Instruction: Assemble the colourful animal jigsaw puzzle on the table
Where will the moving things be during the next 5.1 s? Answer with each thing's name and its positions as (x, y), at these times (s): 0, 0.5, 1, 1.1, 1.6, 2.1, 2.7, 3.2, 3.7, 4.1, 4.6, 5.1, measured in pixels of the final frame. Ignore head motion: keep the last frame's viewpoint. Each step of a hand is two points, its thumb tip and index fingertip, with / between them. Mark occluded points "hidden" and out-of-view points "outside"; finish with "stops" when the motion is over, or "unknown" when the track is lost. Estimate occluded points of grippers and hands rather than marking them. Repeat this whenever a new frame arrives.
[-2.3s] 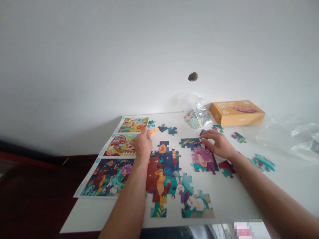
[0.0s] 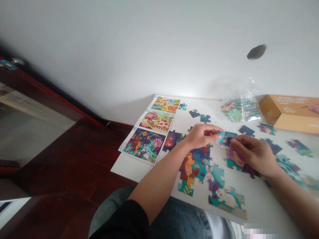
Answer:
teal and navy puzzle piece: (225, 138) (206, 121) (205, 129) (205, 129) (217, 136) (224, 138) (224, 144) (218, 145) stops
left hand: (222, 138)/(225, 134) (202, 121)/(203, 118) (203, 126)/(205, 124) (203, 126)/(205, 124) (213, 134)/(214, 132) (219, 139)/(219, 135) (224, 150)/(230, 136) (219, 149)/(224, 134) (219, 150)/(220, 139) (217, 150)/(221, 145) stops
right hand: (232, 142)/(233, 146) (229, 146)/(226, 140) (231, 144)/(227, 139) (231, 144)/(227, 139) (239, 140)/(232, 137) (234, 138)/(233, 144) (235, 139)/(232, 143) (236, 136)/(233, 141) (241, 133)/(238, 135) (233, 141)/(231, 133) stops

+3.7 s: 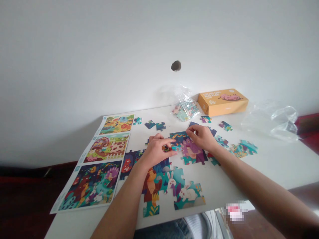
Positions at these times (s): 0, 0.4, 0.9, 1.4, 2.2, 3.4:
left hand: (177, 153)/(176, 142) (176, 154)/(178, 147) (174, 152)/(178, 148) (175, 152)/(178, 148) (171, 146)/(175, 143) (165, 145)/(173, 141)
right hand: (188, 131)/(188, 134) (186, 140)/(184, 133) (186, 140)/(184, 132) (186, 140)/(184, 132) (189, 135)/(186, 130) (187, 141)/(184, 135)

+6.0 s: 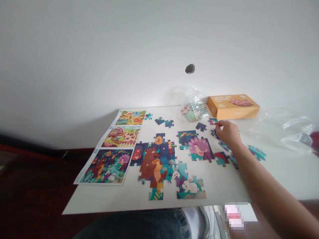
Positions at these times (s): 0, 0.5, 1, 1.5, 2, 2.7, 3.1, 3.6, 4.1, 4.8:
right hand: (218, 127)/(214, 124) (217, 127)/(215, 125) (203, 132)/(201, 129) (192, 146)/(189, 137) (190, 148)/(187, 139) (191, 148)/(187, 139) (190, 153)/(185, 138) (195, 141)/(193, 130) (243, 154)/(243, 147) (225, 166)/(221, 157)

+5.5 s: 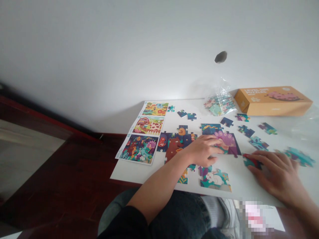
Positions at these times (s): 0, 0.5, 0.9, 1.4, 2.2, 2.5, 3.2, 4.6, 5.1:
red and teal puzzle piece: (252, 161) (258, 164) (258, 158) (224, 136) (160, 154) (160, 154) (159, 155) (157, 159) (158, 159)
left hand: (216, 158)/(222, 154) (215, 158)/(223, 154) (214, 157)/(223, 154) (222, 147)/(218, 145) (158, 150)/(162, 145) (159, 155)/(158, 144) (158, 159)/(164, 151) (157, 164)/(159, 152) (159, 162)/(162, 154)
right hand: (252, 166)/(248, 157) (252, 167)/(252, 158) (262, 162)/(261, 152) (231, 140)/(228, 131) (195, 150)/(188, 146) stops

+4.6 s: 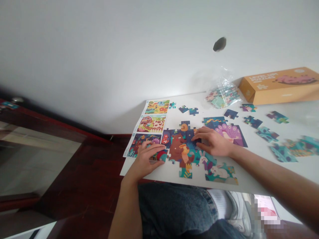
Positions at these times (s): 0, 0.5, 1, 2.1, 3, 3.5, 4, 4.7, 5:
light teal leaf-patterned puzzle piece: (283, 153) (283, 153) (283, 153) (283, 153) (283, 153) (283, 153) (283, 153) (279, 151) (277, 160)
left hand: (162, 160)/(163, 148) (163, 158)/(166, 150) (165, 159)/(167, 154) (169, 162)/(171, 152) (156, 147)/(159, 141) (177, 157)/(183, 149) (181, 160)/(188, 149) (190, 166)/(195, 154) (191, 167)/(195, 154)
right hand: (198, 144)/(192, 142) (198, 144)/(192, 142) (198, 144)/(192, 142) (198, 143)/(192, 142) (199, 142)/(193, 141) (217, 122)/(210, 122) (207, 128)/(204, 123) (297, 173)/(289, 158) (287, 178)/(279, 168)

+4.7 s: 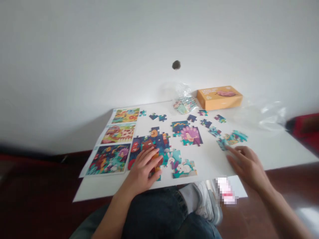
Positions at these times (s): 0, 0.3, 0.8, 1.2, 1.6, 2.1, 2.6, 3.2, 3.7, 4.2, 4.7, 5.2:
light teal leaf-patterned puzzle piece: (223, 144) (222, 151) (223, 157) (215, 175) (157, 178) (141, 178) (142, 179) (143, 179) (143, 180) (144, 178) (144, 176) (144, 175)
left hand: (160, 170)/(164, 158) (161, 171)/(164, 158) (165, 180)/(166, 162) (194, 214)/(199, 196) (152, 175)/(156, 178) (138, 178)/(136, 168) (141, 190)/(144, 183) (139, 192)/(144, 187) (139, 192)/(143, 188) (146, 184)/(146, 177) (140, 189)/(145, 183) (138, 190)/(148, 185)
right hand: (233, 158)/(228, 148) (228, 163)/(224, 156) (226, 174)/(223, 159) (224, 193)/(217, 185) (167, 190)/(158, 180) (168, 140)/(163, 137) (169, 137)/(164, 136) (170, 135)/(165, 135) stops

